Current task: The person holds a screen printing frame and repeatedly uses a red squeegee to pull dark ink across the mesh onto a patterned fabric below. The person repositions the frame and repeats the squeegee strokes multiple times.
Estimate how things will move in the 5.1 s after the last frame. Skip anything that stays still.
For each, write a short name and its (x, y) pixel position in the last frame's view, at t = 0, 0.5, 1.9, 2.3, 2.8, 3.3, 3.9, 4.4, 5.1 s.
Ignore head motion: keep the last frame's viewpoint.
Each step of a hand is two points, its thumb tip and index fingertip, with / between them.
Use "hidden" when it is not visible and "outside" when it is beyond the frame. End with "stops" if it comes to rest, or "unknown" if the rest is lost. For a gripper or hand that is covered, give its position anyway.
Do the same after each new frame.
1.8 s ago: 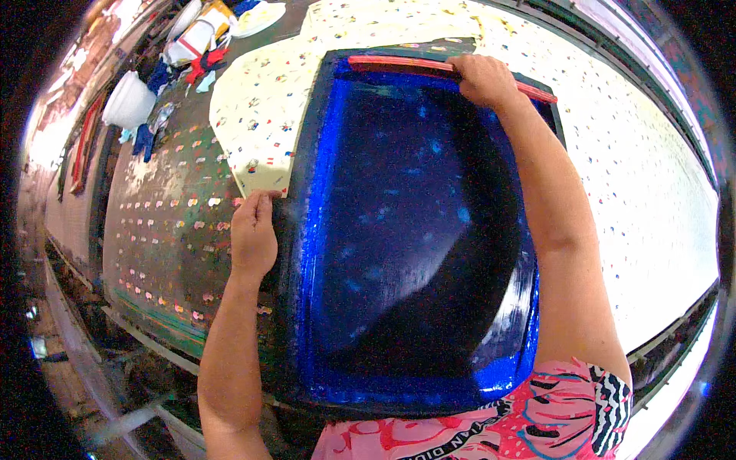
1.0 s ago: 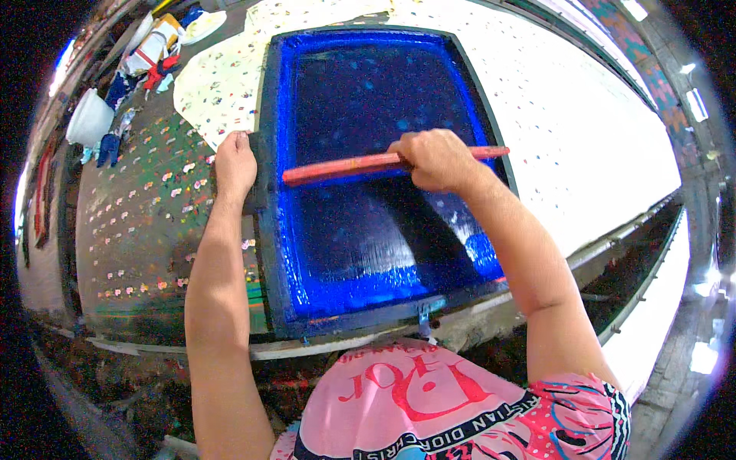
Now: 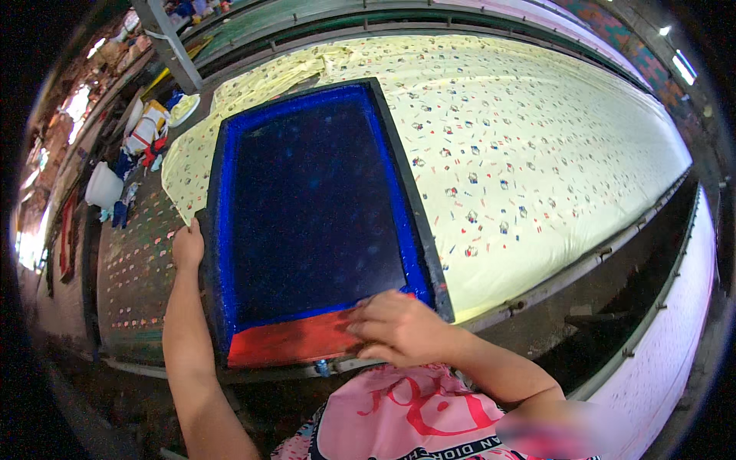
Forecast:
black screen printing frame with blue mesh: (316, 207) (311, 204) (458, 157) (541, 148) (561, 147) (559, 150) (560, 152) (564, 158) (546, 155)
red squeegee: (328, 335) (588, 242) (588, 242) (588, 242) (588, 242) (588, 242) (591, 234) (590, 238) (543, 146)
left hand: (196, 217)/(192, 232) (209, 250)/(200, 248) (309, 187)/(298, 185) (444, 172)/(431, 166) (494, 175)/(479, 167) (497, 175)/(482, 169) (497, 179)/(483, 170) (504, 165)/(484, 162) (490, 170)/(473, 168)
right hand: (361, 356)/(355, 326) (411, 264)/(415, 223) (557, 174)/(539, 162) (603, 172)/(590, 166) (620, 178)/(608, 172) (610, 188)/(608, 172) (603, 244)/(595, 230) (602, 241)/(590, 230) (551, 150)/(544, 142)

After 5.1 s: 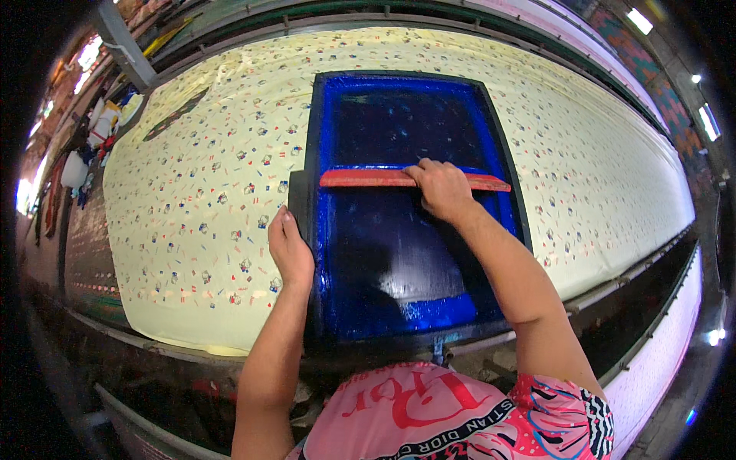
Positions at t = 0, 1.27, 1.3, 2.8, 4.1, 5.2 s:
black screen printing frame with blue mesh: (409, 193) (413, 195) (413, 197) (431, 197) (461, 191) (604, 190)
red squeegee: (416, 178) (413, 127) (415, 132) (415, 320) stops
left hand: (286, 214)/(285, 206) (285, 220)/(284, 221) (287, 219)/(284, 221) (289, 215)/(274, 215) (304, 207)/(297, 209) (556, 201)/(549, 199)
right hand: (423, 186)/(414, 174) (428, 127)/(414, 123) (429, 136)/(414, 131) (511, 293)/(515, 271) (564, 234)/(550, 216) (637, 224)/(631, 215)

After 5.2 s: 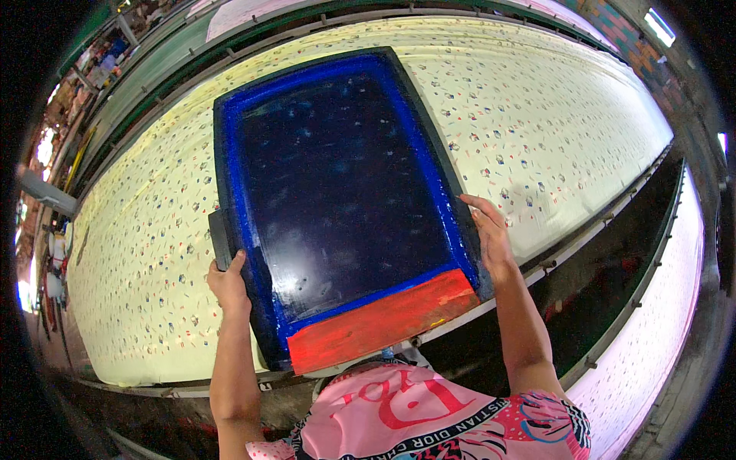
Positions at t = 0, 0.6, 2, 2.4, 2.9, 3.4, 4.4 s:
black screen printing frame with blue mesh: (336, 193) (351, 187) (349, 197) (346, 194) (344, 192) (343, 184) (352, 199)
red squeegee: (385, 322) (385, 322) (404, 314) (368, 232) (333, 125) (326, 90) (362, 212)
left hand: (241, 253)/(234, 254) (255, 253)/(248, 252) (262, 208)/(249, 202) (240, 211)/(243, 203) (236, 225)/(232, 221) (235, 226)/(233, 224) (235, 214)/(231, 209)
right hand: (472, 211)/(462, 197) (460, 241)/(459, 213) (407, 321)/(390, 307) (376, 240)/(355, 228) (338, 129)/(322, 123) (334, 93)/(317, 90) (371, 215)/(355, 211)

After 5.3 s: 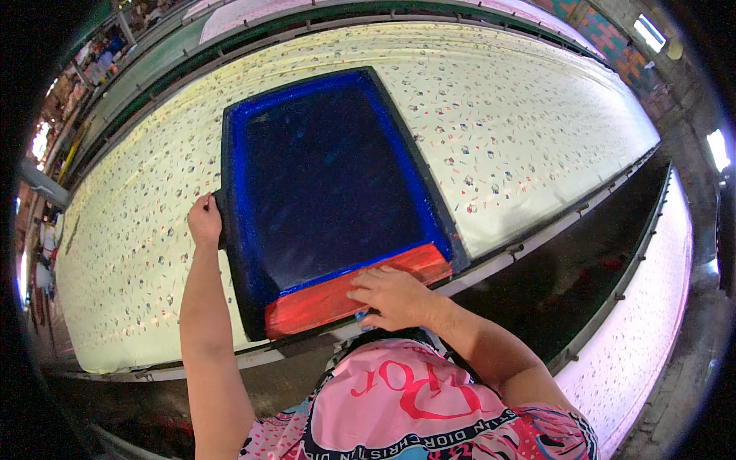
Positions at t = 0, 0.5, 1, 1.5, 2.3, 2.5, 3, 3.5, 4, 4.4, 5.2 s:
black screen printing frame with blue mesh: (324, 184) (326, 176) (327, 174) (327, 173) (435, 130) (480, 126) (525, 123) (533, 122) (528, 131) (531, 129) (521, 132)
red squeegee: (361, 293) (364, 288) (364, 288) (364, 288) (364, 288) (364, 288) (364, 288) (364, 288) (530, 232) (543, 206) (557, 190)
left hand: (212, 198)/(209, 193) (217, 241)/(209, 246) (223, 245)/(218, 250) (223, 239)/(219, 246) (310, 179)/(303, 184) (377, 160)/(367, 162) (467, 154)/(455, 158) (486, 150)/(476, 152) (479, 156)/(471, 164) (476, 132)/(452, 121) (472, 123)/(452, 121)
right hand: (363, 324)/(353, 295) (436, 246)/(434, 220) (426, 215)/(426, 193) (441, 199)/(435, 188) (520, 148)/(510, 132) (543, 141)/(534, 130) (578, 145)/(570, 138) (584, 150)/(576, 142) (578, 208)/(569, 199) (567, 196)/(556, 189) (565, 194)/(553, 184)

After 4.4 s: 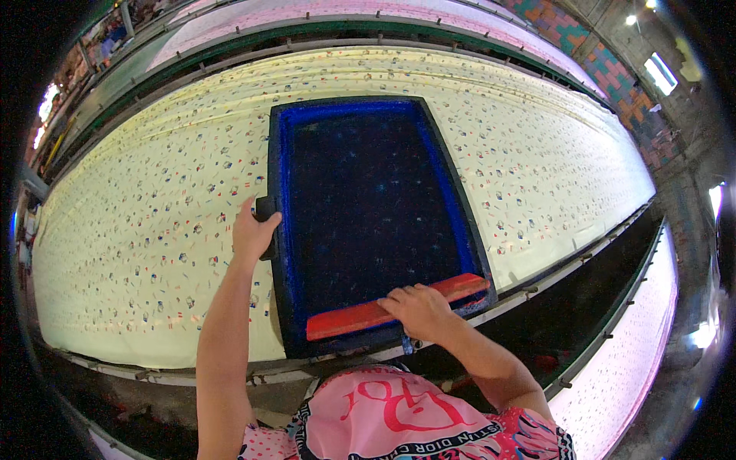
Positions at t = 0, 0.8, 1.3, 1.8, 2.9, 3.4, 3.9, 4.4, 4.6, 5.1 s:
black screen printing frame with blue mesh: (368, 207) (363, 207) (361, 203) (358, 196) (366, 208) (366, 208) (354, 202) (380, 202) (374, 202) (380, 205)
red squeegee: (398, 307) (395, 302) (365, 186) (352, 117) (379, 215) (399, 302) (405, 316) (417, 311) stops
left hand: (276, 214)/(254, 199) (273, 202)/(258, 197) (255, 211)/(246, 205) (251, 216)/(241, 214) (251, 209)/(248, 206) (254, 203)/(251, 200) (235, 204)/(227, 213) (254, 237)/(242, 247) (253, 240)/(244, 246) (257, 247)/(250, 251)
right hand: (403, 316)/(386, 303) (403, 311)/(382, 295) (370, 191)/(353, 179) (354, 121)/(341, 115) (384, 220)/(372, 215) (399, 312)/(386, 298) (409, 343)/(402, 320) (469, 266)/(471, 240) (459, 256)/(463, 229) (480, 246)/(478, 233)

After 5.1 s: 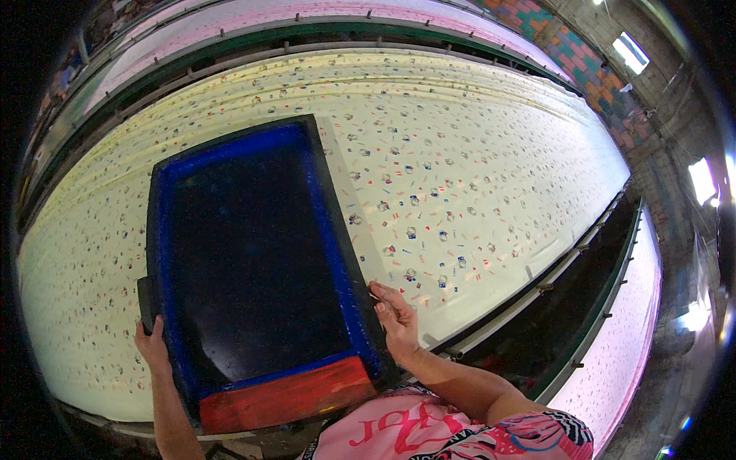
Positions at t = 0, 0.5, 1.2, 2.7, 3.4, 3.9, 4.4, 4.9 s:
black screen printing frame with blue mesh: (253, 267) (290, 245) (479, 189) (489, 197) (492, 193) (486, 185) (479, 183) (481, 189)
red squeegee: (289, 396) (289, 396) (289, 396) (500, 275) (496, 249) (448, 162) (426, 113) (432, 129)
left hand: (157, 317)/(155, 318) (170, 300)/(168, 300) (389, 233)/(376, 231) (441, 222)/(425, 223) (438, 218)/(416, 215) (438, 226)/(421, 221) (436, 233)/(415, 231) (433, 231)/(415, 229)
right hand: (375, 308)/(373, 290) (429, 259)/(411, 243) (546, 210)/(534, 204) (536, 271)/(524, 264) (521, 246)/(510, 237) (478, 160)/(465, 151) (452, 115)/(440, 108) (463, 126)/(452, 123)

